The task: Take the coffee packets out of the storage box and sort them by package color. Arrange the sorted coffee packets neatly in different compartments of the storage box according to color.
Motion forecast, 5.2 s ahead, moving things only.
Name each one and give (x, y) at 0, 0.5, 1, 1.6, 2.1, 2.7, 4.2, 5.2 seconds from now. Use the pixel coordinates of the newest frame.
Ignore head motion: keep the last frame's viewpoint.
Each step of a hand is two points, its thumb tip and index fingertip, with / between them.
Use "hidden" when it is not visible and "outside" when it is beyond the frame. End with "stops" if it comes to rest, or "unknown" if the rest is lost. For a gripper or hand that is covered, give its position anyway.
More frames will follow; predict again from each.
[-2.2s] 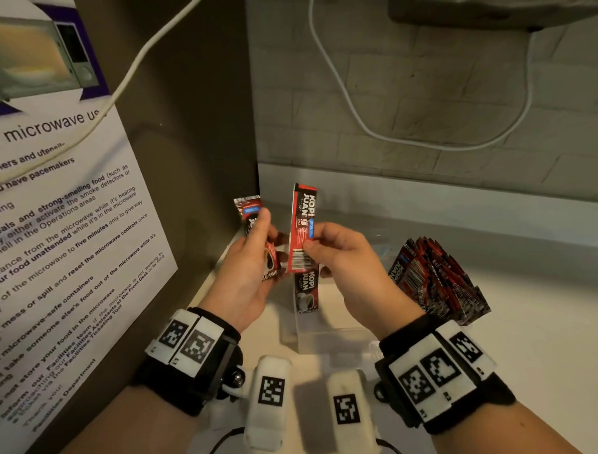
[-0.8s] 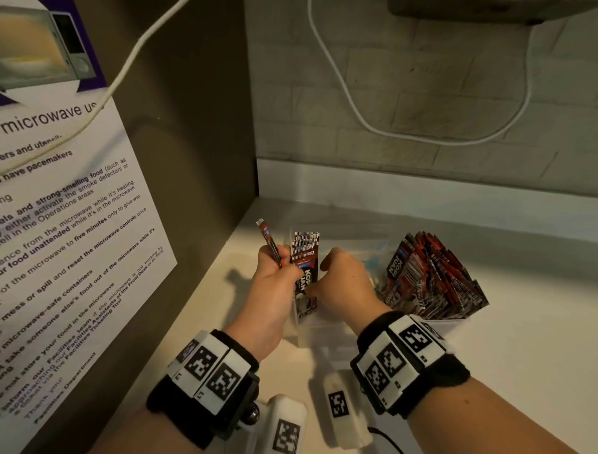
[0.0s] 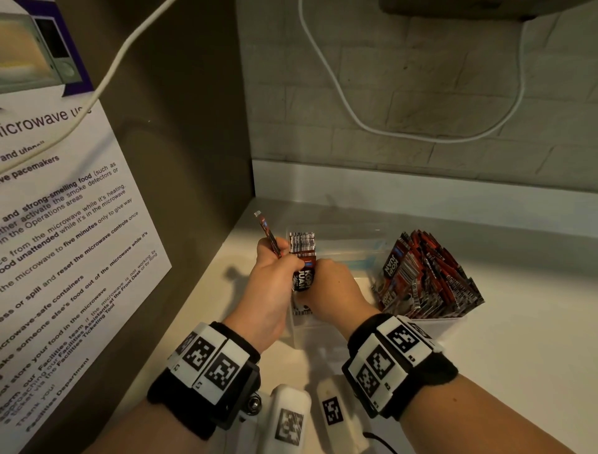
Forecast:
red and black coffee packet: (304, 279) (304, 283) (302, 297) (302, 297) hidden hidden hidden hidden
red and black coffee packet: (268, 236) (244, 243) (297, 234) (302, 249) (302, 281) (304, 279) (304, 269) (304, 269)
left hand: (299, 261)/(295, 242) (226, 219)/(259, 235) (298, 239)/(300, 230) (304, 231)/(306, 229) (312, 289)/(294, 249) (308, 288)/(297, 244) (397, 293)/(364, 217) (404, 318)/(399, 274)
right hand: (301, 288)/(301, 281) (300, 281)/(323, 256) (301, 235)/(303, 237) (308, 241)/(316, 247) (312, 288)/(314, 285) (311, 294)/(315, 279) (392, 217)/(403, 195) (405, 263)/(401, 232)

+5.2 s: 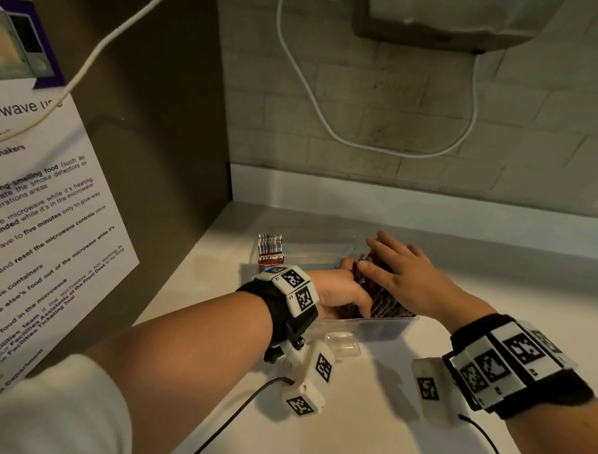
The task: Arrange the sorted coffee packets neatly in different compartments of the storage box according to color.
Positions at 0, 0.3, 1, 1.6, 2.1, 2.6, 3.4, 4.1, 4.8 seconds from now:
bunch of red coffee packets: (364, 286) (364, 284) (360, 279) (350, 279) (345, 275) (324, 232) (267, 227) (267, 236) (204, 249)
red and black coffee packet: hidden hidden hidden hidden hidden hidden hidden (271, 232) (279, 273)
left hand: (364, 317)/(363, 277) (361, 309)/(367, 269) (368, 299)/(367, 273) (357, 293)/(354, 276) (359, 291)/(349, 271) (350, 236)/(352, 227) (280, 193)/(254, 175) (288, 218)/(295, 211) (235, 237)/(221, 227)
right hand: (363, 264)/(365, 237) (367, 260)/(362, 238) (367, 293)/(362, 239) (366, 292)/(363, 240) (352, 288)/(357, 239) (339, 257)/(342, 203) (283, 260)/(281, 201) (292, 240)/(286, 222) (284, 280)/(302, 278)

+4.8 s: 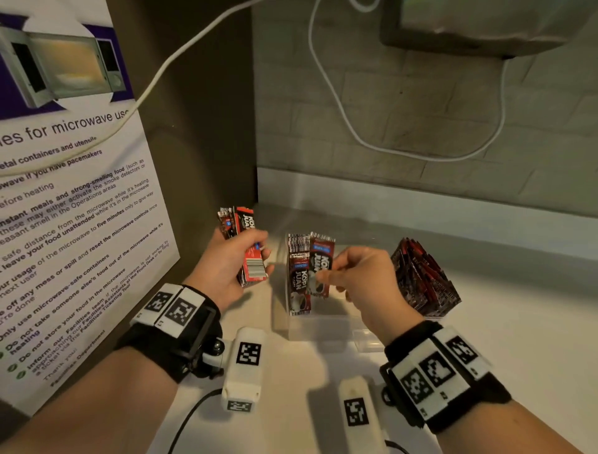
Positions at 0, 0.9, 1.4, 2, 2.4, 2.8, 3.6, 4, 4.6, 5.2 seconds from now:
bunch of red coffee packets: (243, 245) (269, 265) (268, 265) (255, 257) (247, 242) (278, 241) (263, 259) (248, 272) (246, 256) (258, 271)
red and black coffee packet: (320, 266) (299, 282) (298, 281) (299, 279) (299, 289) (299, 289) (299, 289) hidden hidden hidden
red and black coffee packet: hidden hidden hidden hidden (262, 242) (306, 245) (324, 256) (300, 287) stops
red and black coffee packet: hidden hidden hidden hidden hidden hidden hidden hidden (266, 250) (317, 277)
left hand: (269, 235)/(256, 226) (299, 276)/(281, 242) (298, 274)/(280, 241) (289, 254)/(269, 231) (265, 226)/(261, 218) (306, 229)/(295, 211) (284, 243)/(276, 233) (265, 251)/(260, 255) (268, 241)/(270, 236) (280, 254)/(278, 249)
right hand: (315, 277)/(333, 275) (299, 299)/(303, 284) (296, 296)/(300, 283) (295, 303)/(307, 292) (310, 239)/(326, 233) (297, 248)/(311, 224) (329, 268)/(327, 266) (311, 296)/(315, 291) (312, 254)/(320, 260) (319, 278)/(324, 279)

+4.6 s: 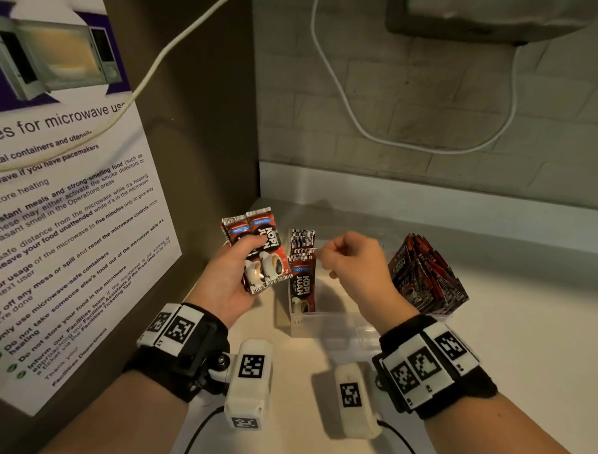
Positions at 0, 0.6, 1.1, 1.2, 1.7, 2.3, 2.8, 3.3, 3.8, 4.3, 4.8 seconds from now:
bunch of red coffee packets: (249, 253) (260, 268) (278, 276) (281, 277) (282, 278) (285, 279) (276, 275) (272, 270) (274, 268) (257, 256) (276, 261)
red and black coffee packet: (268, 246) (321, 275) (306, 282) (307, 282) (306, 282) (307, 281) (305, 282) (304, 279) (306, 280) (300, 293) (300, 293)
red and black coffee packet: hidden hidden hidden hidden hidden hidden hidden hidden hidden (262, 254) (287, 256)
left hand: (270, 237)/(272, 232) (283, 250)/(280, 245) (300, 260)/(303, 252) (303, 262)/(306, 252) (304, 266)/(305, 256) (307, 267)/(307, 255) (300, 264)/(301, 253) (296, 257)/(298, 246) (295, 251)/(297, 242) (283, 230)/(279, 233) (303, 228)/(306, 234)
right hand: (315, 251)/(324, 257) (322, 274)/(328, 275) (301, 302)/(317, 277) (295, 304)/(309, 269) (292, 308)/(303, 281) (286, 301)/(302, 276) (277, 304)/(297, 280) (292, 295)/(297, 285) (295, 290)/(294, 284) (292, 238)/(309, 209) (286, 254)/(295, 251)

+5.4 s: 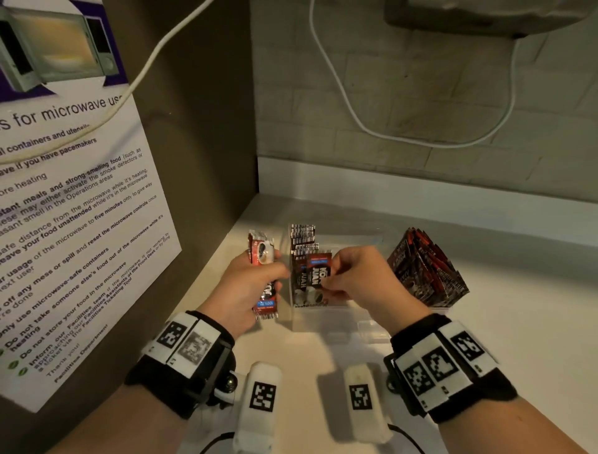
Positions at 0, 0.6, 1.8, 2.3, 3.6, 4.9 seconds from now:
bunch of red coffee packets: (263, 275) (271, 279) (242, 238) (253, 271) (258, 259) (267, 276)
red and black coffee packet: (319, 278) (307, 282) (306, 284) (306, 284) hidden hidden
red and black coffee packet: hidden hidden (313, 212) (339, 234) (307, 285) hidden
red and black coffee packet: hidden hidden hidden hidden (270, 264) (311, 281)
left hand: (289, 275)/(284, 259) (294, 281)/(291, 265) (269, 206)/(260, 210) (274, 250)/(270, 248) (277, 233)/(277, 236) (270, 244)/(279, 256)
right hand: (324, 286)/(334, 278) (314, 294)/(324, 282) (320, 226)/(330, 219) (348, 230)/(356, 215) (317, 239)/(331, 244) (312, 283)/(324, 268)

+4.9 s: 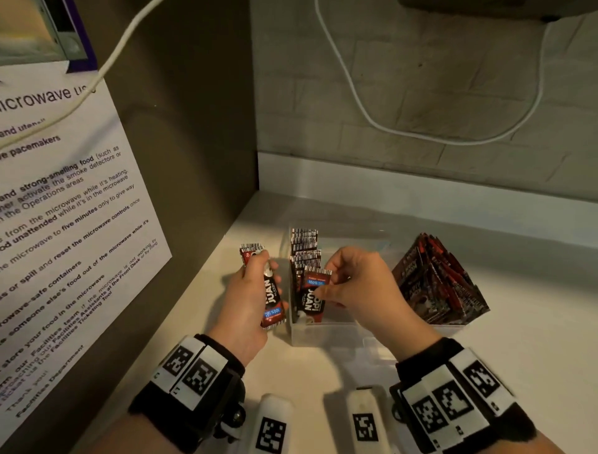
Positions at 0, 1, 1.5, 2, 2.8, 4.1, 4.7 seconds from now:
bunch of red coffee packets: (264, 286) (247, 254) (259, 266) (264, 280) (277, 262) (251, 250) (250, 248)
red and black coffee packet: hidden (275, 243) (326, 226) (319, 285) (303, 296) (307, 300) (307, 300)
red and black coffee packet: hidden hidden hidden hidden hidden (263, 243) (335, 225)
left hand: (268, 251)/(278, 265) (263, 218)/(273, 216) (276, 230)/(281, 246) (278, 248)/(283, 260) (292, 292)/(301, 265) (265, 212)/(282, 209) (285, 216)/(282, 210)
right hand: (313, 294)/(327, 279) (295, 262)/(306, 264) (341, 228)/(347, 220) (323, 281)/(336, 270) (293, 313)/(298, 281) (295, 246)/(312, 228) (351, 224)/(355, 215)

